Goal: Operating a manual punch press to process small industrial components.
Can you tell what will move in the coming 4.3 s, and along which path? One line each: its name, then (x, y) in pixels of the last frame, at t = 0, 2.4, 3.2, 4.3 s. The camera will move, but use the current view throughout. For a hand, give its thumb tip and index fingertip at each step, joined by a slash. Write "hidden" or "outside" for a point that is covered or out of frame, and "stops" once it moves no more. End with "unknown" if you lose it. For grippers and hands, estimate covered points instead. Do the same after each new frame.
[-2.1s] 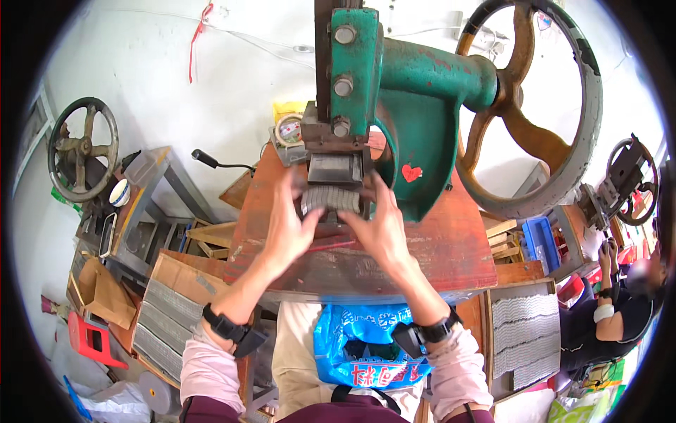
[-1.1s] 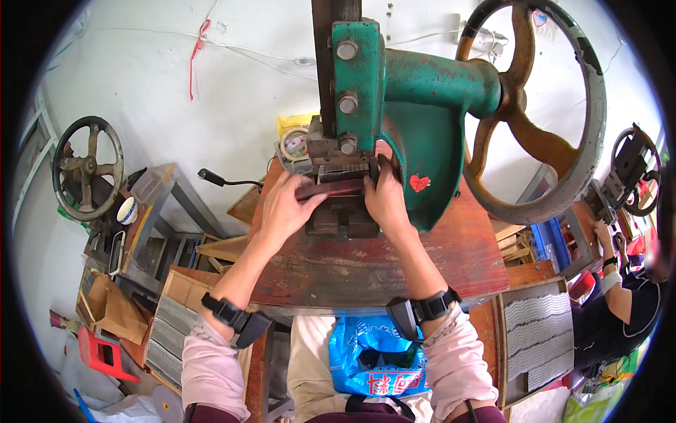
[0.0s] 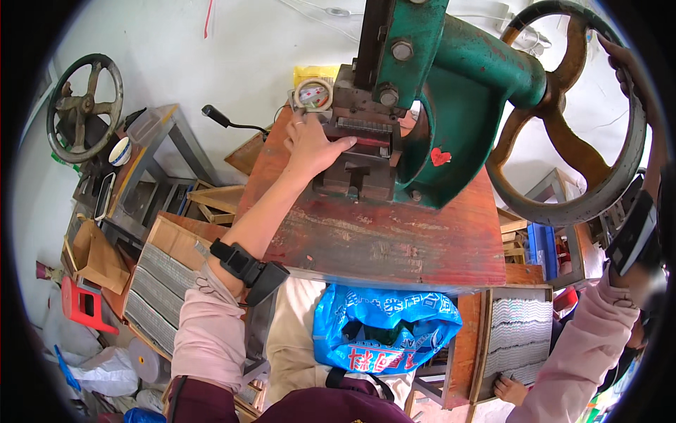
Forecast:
large spoked handwheel: (560, 106) (545, 162) (562, 108) (562, 108)
flat red bar: (359, 141) hidden (312, 240) (312, 240)
stack of grey metal strips: (361, 127) (373, 234) hidden hidden
left hand: (351, 143)/(313, 113) (361, 246)/(368, 235) (201, 293)/(188, 283) (340, 288)/(344, 255)
right hand: (603, 45)/(608, 63) (599, 163)/(613, 155) (452, 252)/(456, 244) (399, 297)/(422, 250)

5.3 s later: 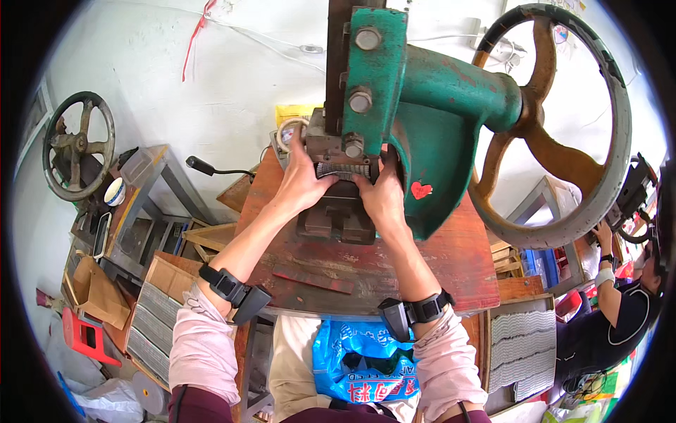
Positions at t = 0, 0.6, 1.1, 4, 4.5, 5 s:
flat red bar: (313, 283) (314, 253) (337, 188) (307, 271) stops
stack of grey metal strips: (343, 169) (342, 173) (345, 183) (345, 183) (358, 185) (351, 333)
left hand: (335, 171)/(299, 122) (295, 264)/(295, 246) (329, 188)/(311, 163) (345, 208)/(340, 174) (354, 201)/(349, 168) (334, 299)/(357, 314)
right hand: (354, 177)/(390, 145) (365, 180)/(381, 154) (425, 236)/(436, 198) unknown

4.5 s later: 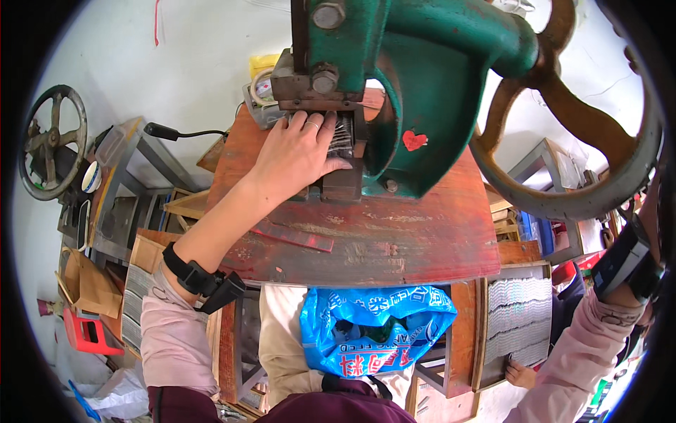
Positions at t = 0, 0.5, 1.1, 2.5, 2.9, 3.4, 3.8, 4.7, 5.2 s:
flat red bar: (294, 237) (294, 237) (294, 237) (294, 237) (294, 237) (294, 237) (294, 237) (314, 133) (315, 135)
stack of grey metal strips: (336, 133) (335, 314) hidden hidden hidden hidden hidden hidden hidden
stack of grey metal strips: hidden hidden hidden (186, 287) (363, 251) (364, 246) (322, 117) stops
left hand: (337, 155)/(329, 117) (317, 268)/(345, 283) (282, 299)/(288, 295) (190, 297)/(189, 287) (348, 273)/(349, 244) (340, 262)/(343, 221) (306, 125)/(269, 73) (301, 136)/(282, 119) (311, 138)/(291, 116)

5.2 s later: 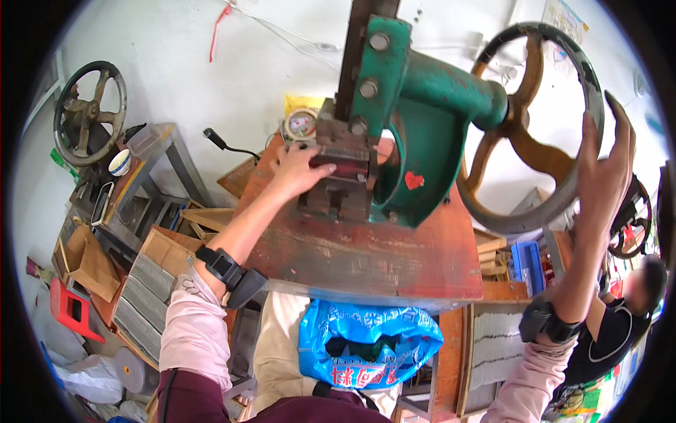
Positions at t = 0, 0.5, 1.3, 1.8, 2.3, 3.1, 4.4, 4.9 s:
flat red bar: (338, 168) (335, 170) (334, 167) (324, 184) (303, 243) stops
stack of grey metal strips: (344, 155) (344, 155) (344, 155) (344, 155) (345, 168) (310, 208) hidden hidden
stack of grey metal strips: hidden hidden hidden hidden hidden hidden (163, 285) (179, 292)
left hand: (333, 171)/(318, 152) (334, 171)/(287, 155) (337, 171)/(330, 158) (310, 191)/(295, 178) (329, 184)/(322, 145) (315, 222)/(297, 209) (177, 292)/(171, 283) (184, 303)/(171, 295)
right hand: (588, 118)/(606, 100) (584, 88)/(586, 103) (542, 195)/(558, 193) (563, 62)/(583, 79) (563, 67)/(580, 83) (434, 240)/(448, 211) (354, 355)/(359, 344) (350, 357)/(354, 345)

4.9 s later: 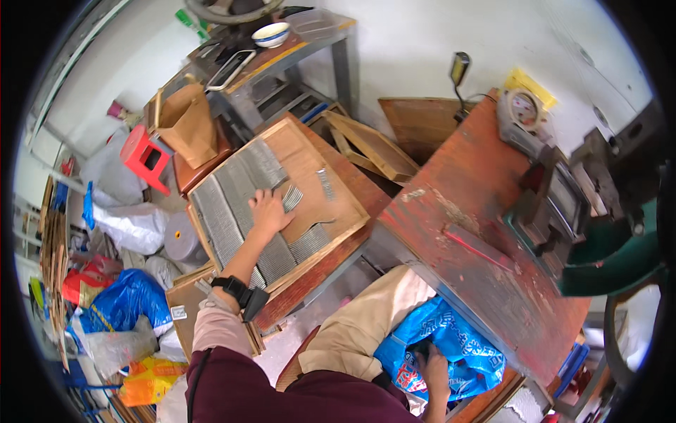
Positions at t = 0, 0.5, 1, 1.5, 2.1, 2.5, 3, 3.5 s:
flat red bar: (481, 247) (481, 247) (481, 247) (481, 247) (481, 247) (553, 195) stops
stack of grey metal strips: (287, 198) (291, 203) (517, 306) (549, 263) (570, 194) (578, 199) (591, 213) (591, 213)
left hand: (286, 212)/(276, 196) (297, 203)/(294, 195) (484, 298)/(504, 276) (512, 256)/(535, 220) (469, 237)/(481, 211) (538, 189)/(536, 160) (547, 187)/(538, 152) (548, 193)/(539, 157)
right hand: (417, 355)/(427, 346) (442, 361)/(450, 351) (504, 311)/(536, 287) (537, 282)/(576, 255) (571, 203)/(601, 198) (574, 216)/(600, 206) (600, 352)/(610, 339) unknown

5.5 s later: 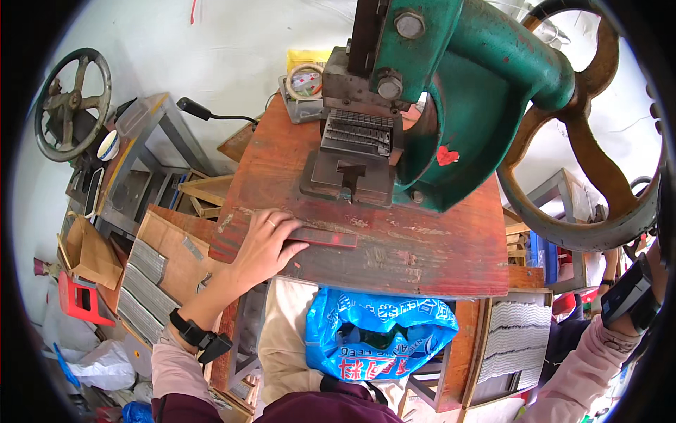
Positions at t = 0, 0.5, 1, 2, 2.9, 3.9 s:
stack of grey metal strips: (357, 133) (377, 136) (332, 194) hidden hidden hidden
stack of grey metal strips: hidden hidden hidden hidden (182, 274) (372, 259)
left hand: (307, 234)/(299, 206) (378, 152)/(370, 120) (339, 162)/(347, 166) (246, 274)/(247, 266) (192, 281)/(178, 277) (352, 275)/(359, 242)

